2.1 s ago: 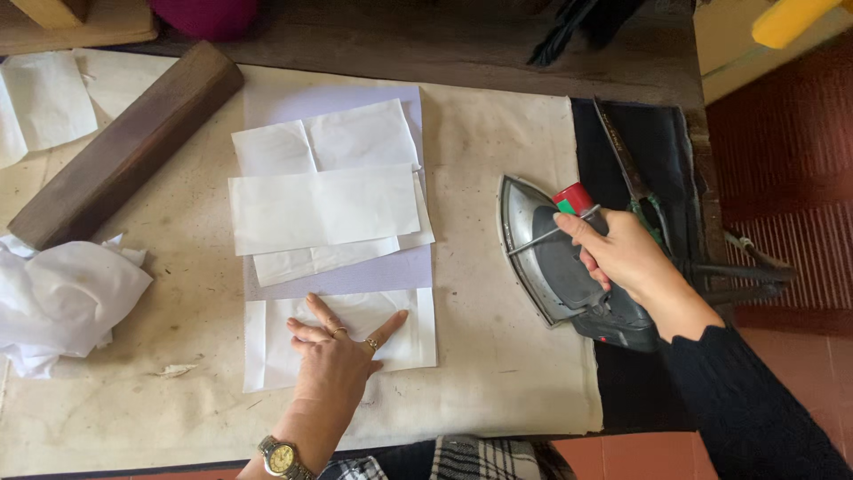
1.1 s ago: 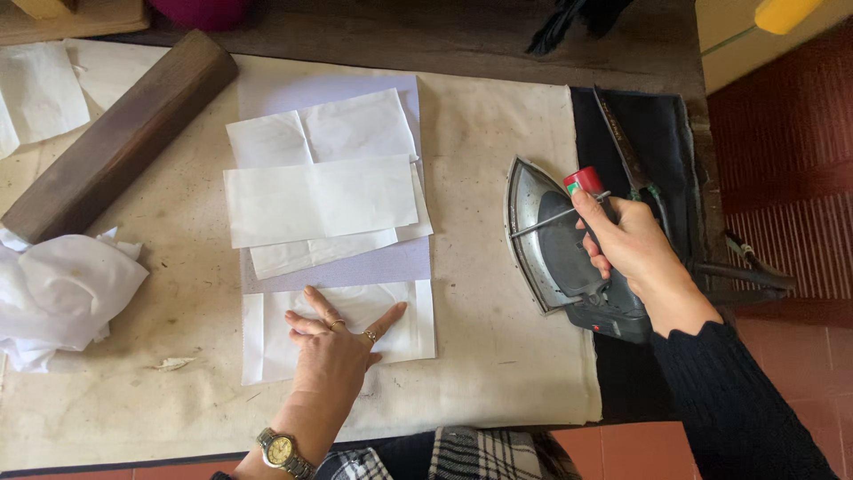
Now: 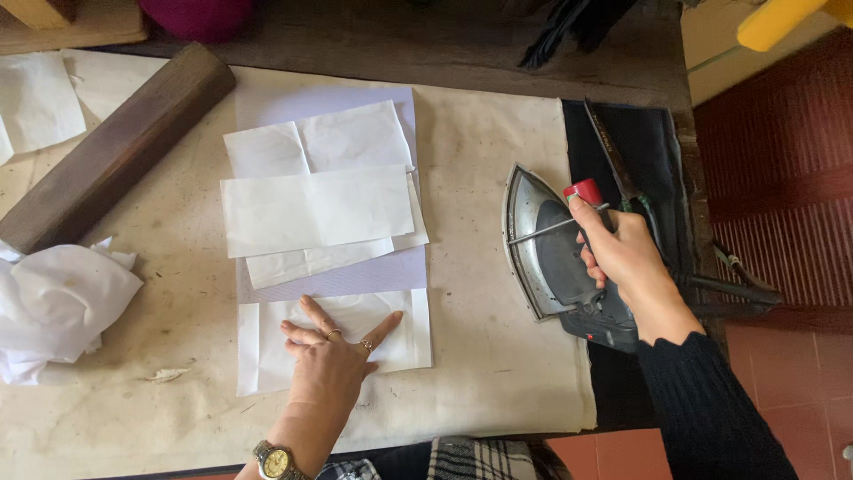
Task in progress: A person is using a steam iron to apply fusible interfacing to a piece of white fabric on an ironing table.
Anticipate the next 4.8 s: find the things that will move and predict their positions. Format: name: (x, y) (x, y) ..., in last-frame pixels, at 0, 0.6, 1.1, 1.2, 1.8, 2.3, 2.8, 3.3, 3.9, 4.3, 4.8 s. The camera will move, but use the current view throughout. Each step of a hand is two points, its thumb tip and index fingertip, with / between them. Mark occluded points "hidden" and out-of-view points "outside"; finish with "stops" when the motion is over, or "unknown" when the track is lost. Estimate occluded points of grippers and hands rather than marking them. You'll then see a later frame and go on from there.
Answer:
steam iron with red knob: (570, 257) (571, 260) (571, 260) (570, 261) (571, 259) (569, 260) (563, 261) (562, 262) (555, 240) (509, 148) (526, 211)
right hand: (572, 197)/(582, 242) (572, 205)/(582, 245) (567, 210)/(578, 241) (567, 210)/(578, 239) (567, 211)/(578, 237) (565, 210)/(580, 242) (551, 213)/(583, 254) (546, 217)/(586, 260) (542, 213)/(561, 225) (492, 114)/(509, 123) (511, 185)/(519, 195)

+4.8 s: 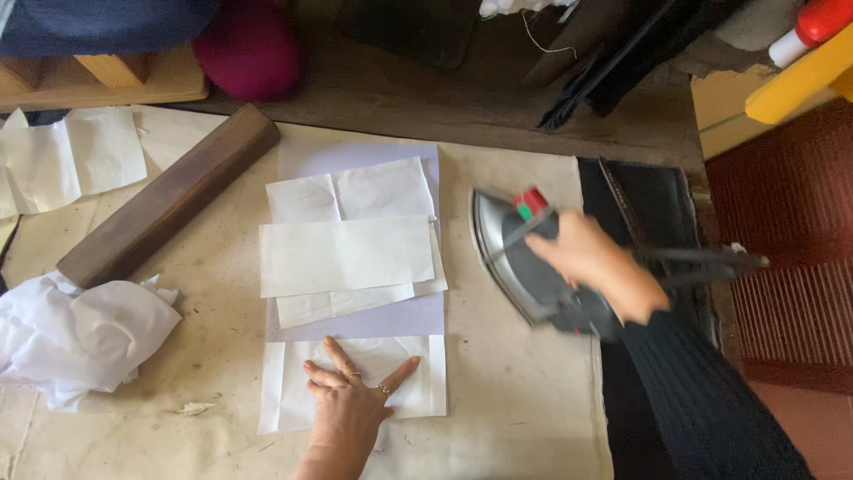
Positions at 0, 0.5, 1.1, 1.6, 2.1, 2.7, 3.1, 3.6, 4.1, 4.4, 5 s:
steam iron with red knob: (544, 267) (573, 340) (580, 293) (565, 365) (549, 385) (518, 410) (545, 414) (519, 404) (533, 412) (541, 408) (489, 386)
right hand: (529, 241)/(537, 251) (565, 321)/(590, 324) (564, 266)/(594, 285) (562, 362)/(580, 373) (556, 370)/(577, 394) (519, 444)/(546, 419) (552, 436)/(554, 408) (529, 437)/(534, 398) (537, 438)/(546, 410) (553, 429)/(557, 399) (498, 406)/(512, 390)

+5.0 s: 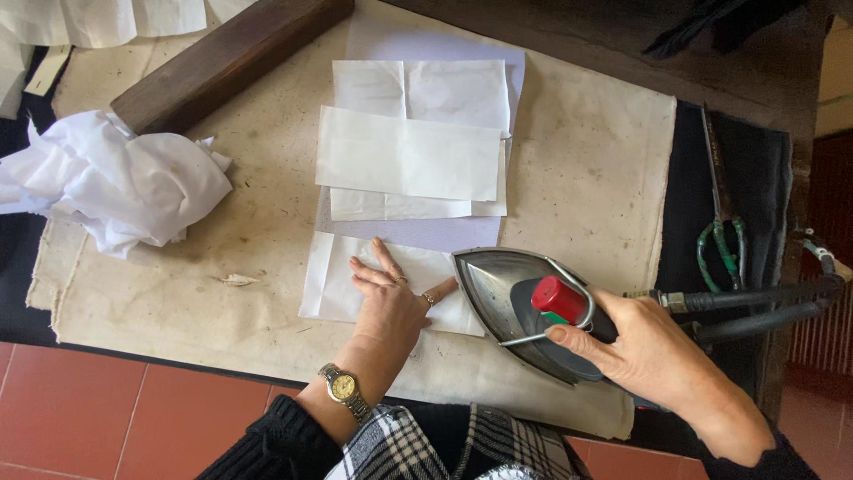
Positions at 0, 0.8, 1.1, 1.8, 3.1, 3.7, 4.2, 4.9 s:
steam iron with red knob: (544, 312) (564, 340) (568, 341) (585, 344) (536, 313) (490, 302) (515, 315) (380, 287)
left hand: (429, 320)/(463, 275) (431, 325)/(457, 267) (447, 326)/(456, 266) (460, 332)/(446, 261) (459, 334)/(414, 256) (349, 301)/(355, 277) (359, 298)/(350, 267) (246, 281)/(242, 272)
right hand: (554, 331)/(566, 321) (565, 364)/(579, 340) (568, 366)/(581, 341) (598, 363)/(610, 351) (527, 330)/(559, 319) (481, 316)/(518, 326) (506, 333)/(531, 317) (353, 284)/(407, 300)

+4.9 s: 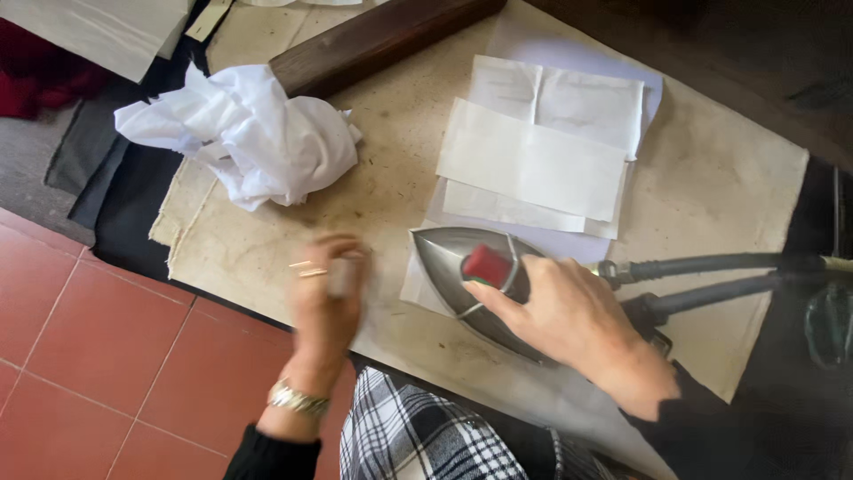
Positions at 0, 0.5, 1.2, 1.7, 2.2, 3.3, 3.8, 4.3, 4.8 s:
steam iron with red knob: (500, 287) (473, 303) (484, 292) (576, 329) (469, 302) (479, 298) (593, 338) (522, 301) (518, 317)
left hand: (355, 254)/(356, 244) (239, 278)/(237, 273) (249, 300)/(247, 289) (223, 345)/(221, 331) (270, 283)/(267, 267) (308, 282)/(310, 262) (257, 323)/(257, 301) (280, 314)/(282, 292) (335, 269)/(341, 243)
right hand: (474, 278)/(523, 305) (440, 323)/(504, 319) (451, 294)/(505, 297) (564, 330)/(582, 326) (433, 321)/(491, 314) (455, 307)/(501, 307) (581, 350)/(609, 354) (484, 292)/(548, 317) (488, 334)/(547, 343)

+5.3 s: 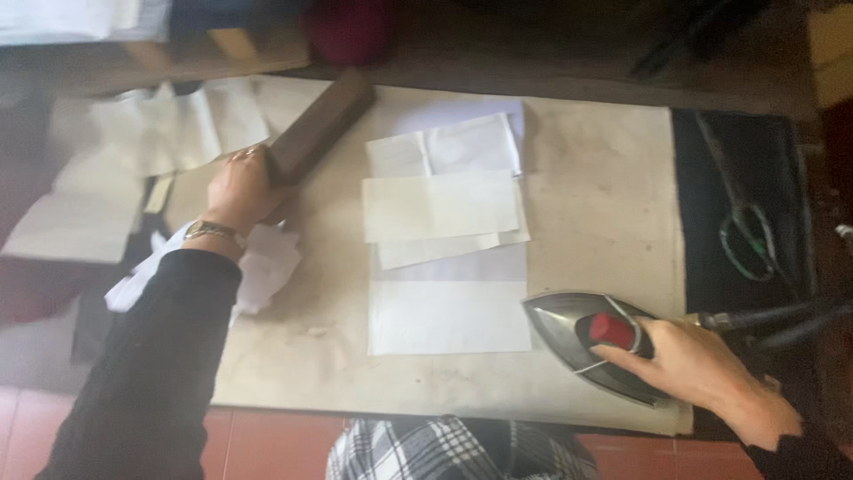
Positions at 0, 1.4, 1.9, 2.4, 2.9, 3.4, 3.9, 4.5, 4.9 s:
steam iron with red knob: (606, 344) (639, 131) (634, 130) (639, 127) stops
long dark wooden block: (301, 144) (453, 300) (451, 316) (449, 347) (447, 317) (444, 345) (450, 321) (442, 299) (435, 351)
left hand: (292, 190)/(266, 166) (429, 325)/(439, 280) (434, 331)/(435, 293) (430, 366)/(435, 325) (441, 336)/(445, 295) (436, 366)/(444, 322) (440, 343)/(449, 301) (435, 325)/(439, 278) (427, 371)/(437, 329)
right hand: (597, 354)/(624, 344) (641, 84)/(652, 94) (636, 83)/(646, 92) (648, 93)/(665, 95) (662, 242)/(657, 237) (635, 272)/(630, 264) (605, 255)/(594, 247) (575, 268)/(565, 262) (568, 284)/(561, 281)

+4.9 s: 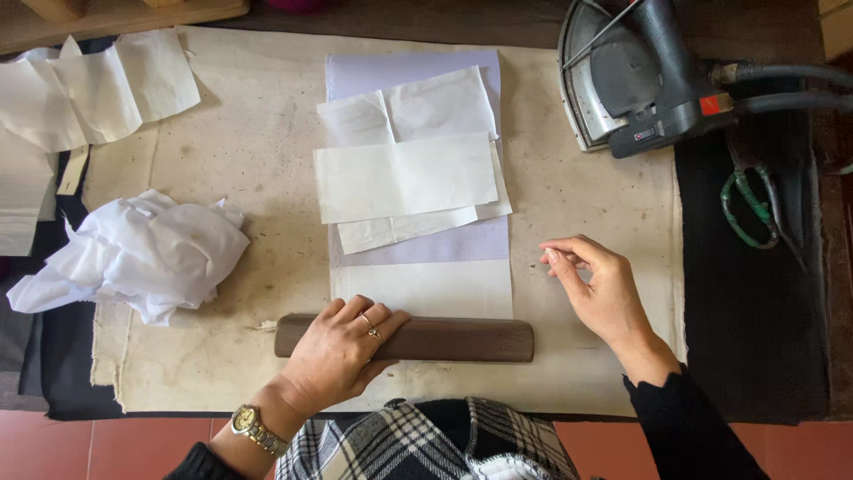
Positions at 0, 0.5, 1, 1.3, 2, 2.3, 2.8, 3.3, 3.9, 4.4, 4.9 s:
long dark wooden block: (404, 339) (409, 306) (392, 288) (382, 276) (359, 347) (257, 241) (250, 234) stops
left hand: (395, 361)/(405, 313) (398, 337)/(404, 284) (385, 320)/(385, 269) (370, 303)/(379, 253) (357, 369)/(350, 321) (277, 284)/(222, 256) (305, 330)/(298, 335) (337, 352)/(344, 345) stops
right hand: (553, 256)/(544, 253) (543, 251)/(534, 245) (540, 256)/(530, 250) (540, 254)/(530, 250) (528, 255)/(517, 252) (435, 275)/(429, 273) (359, 337)/(360, 334) (348, 345)/(351, 339) (346, 346)/(345, 342) (347, 345)/(347, 341) (350, 342)/(352, 340)

